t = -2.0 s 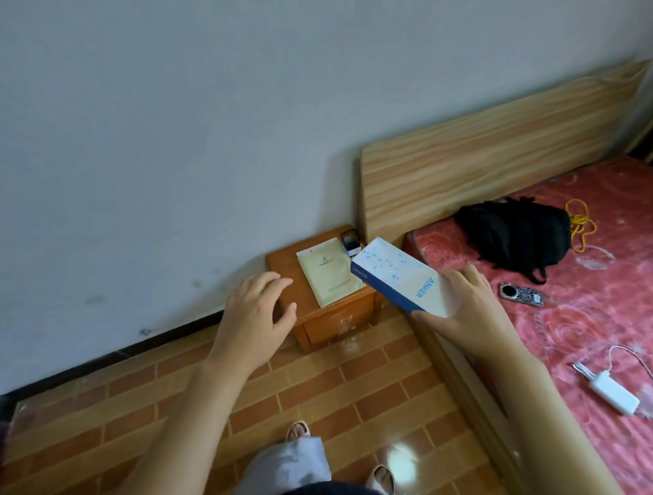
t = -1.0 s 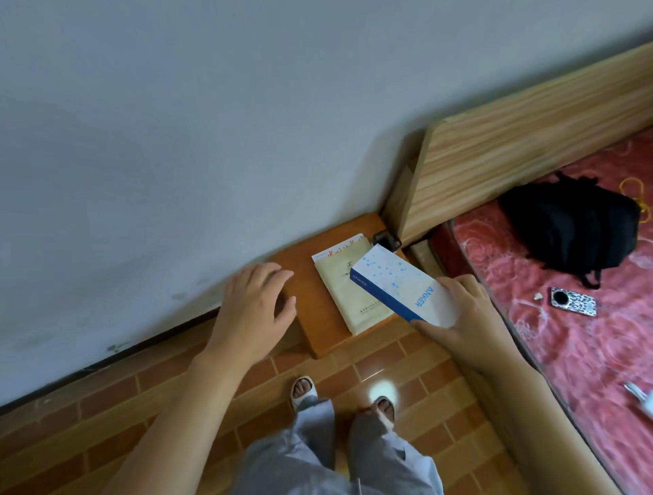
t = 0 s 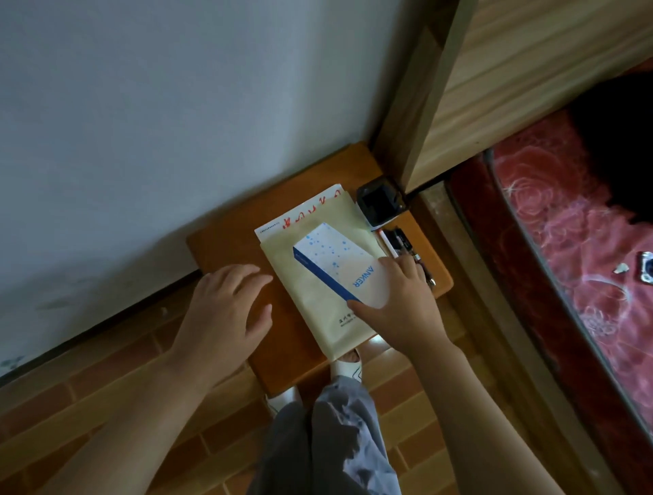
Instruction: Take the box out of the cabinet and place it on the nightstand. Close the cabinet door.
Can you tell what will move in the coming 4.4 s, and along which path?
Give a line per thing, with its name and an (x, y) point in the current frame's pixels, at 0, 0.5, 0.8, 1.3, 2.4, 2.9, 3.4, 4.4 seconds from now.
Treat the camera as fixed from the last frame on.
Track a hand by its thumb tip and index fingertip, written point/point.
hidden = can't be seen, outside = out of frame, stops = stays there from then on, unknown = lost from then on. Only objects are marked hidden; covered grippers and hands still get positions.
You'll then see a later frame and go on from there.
left hand: (268, 305)/(266, 281) (289, 312)/(287, 291) (280, 306)/(279, 285) (239, 313)/(233, 285) unknown
right hand: (347, 299)/(379, 256) (330, 300)/(366, 264) (333, 309)/(367, 268) (315, 310)/(338, 254) unknown

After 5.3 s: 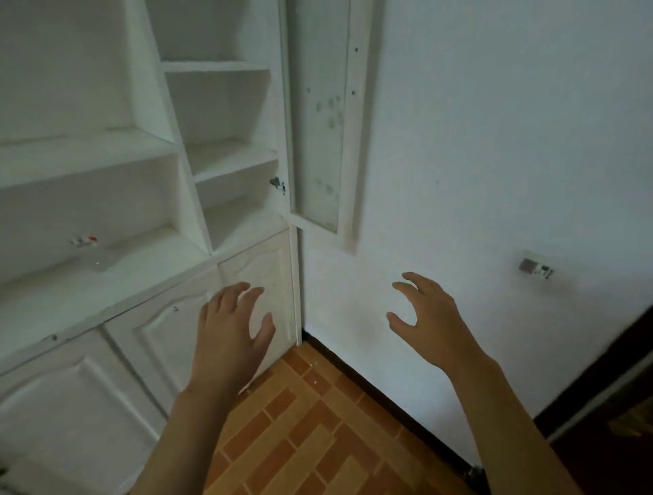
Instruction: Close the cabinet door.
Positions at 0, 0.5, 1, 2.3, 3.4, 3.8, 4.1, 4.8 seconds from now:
white glass cabinet door with small cartoon stickers: (322, 87) (322, 87) (322, 87) (322, 45) (267, 43) (230, 24) (211, 23) (199, 21)
left hand: (267, 316)/(259, 294) (257, 259)/(249, 243) (300, 190)/(292, 176) (331, 146)/(328, 131) (263, 148)/(246, 135) (225, 148)/(207, 134) (208, 142)/(182, 126) (191, 140)/(175, 140)
right hand: (389, 312)/(394, 286) (349, 246)/(354, 225) (361, 169)/(367, 145) (344, 136)/(354, 109) (268, 113)/(257, 84) (227, 118)/(213, 81) (212, 120)/(196, 80) (192, 119)/(180, 79)

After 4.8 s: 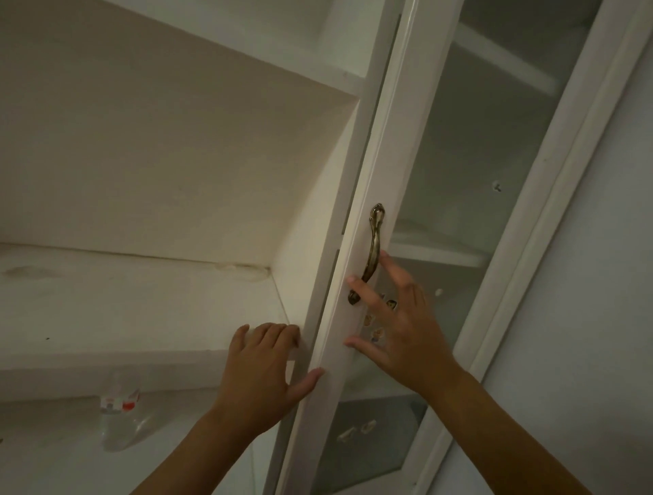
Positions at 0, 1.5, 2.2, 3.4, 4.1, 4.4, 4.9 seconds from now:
white glass cabinet door with small cartoon stickers: (449, 204) (443, 217) (464, 236) (464, 236) hidden hidden hidden
left hand: (323, 364)/(300, 338) (314, 352)/(296, 342) (305, 412)/(284, 385) outside unknown
right hand: (343, 335)/(356, 270) (340, 333)/(349, 269) (412, 480)/(407, 409) outside/(15, 372) unknown

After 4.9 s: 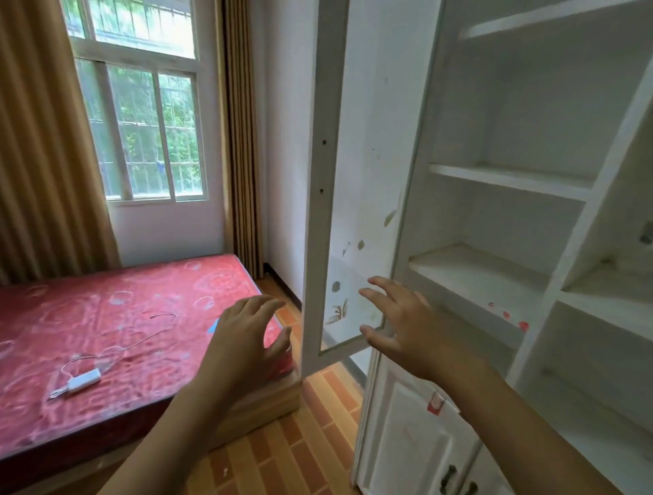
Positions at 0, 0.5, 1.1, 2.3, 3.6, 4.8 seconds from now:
white glass cabinet door with yellow and red stickers: (367, 153) (367, 153) (360, 142) (391, 145) (496, 149) (498, 164)
left hand: (286, 329)/(283, 308) (284, 277)/(284, 262) (303, 239)/(308, 223) (329, 235)/(345, 208) (477, 257)/(495, 230) (511, 258)/(523, 230)
right hand: (361, 323)/(360, 286) (320, 255)/(322, 227) (318, 210)/(317, 181) (337, 198)/(346, 166) (513, 244)/(535, 203) (560, 244)/(580, 206)

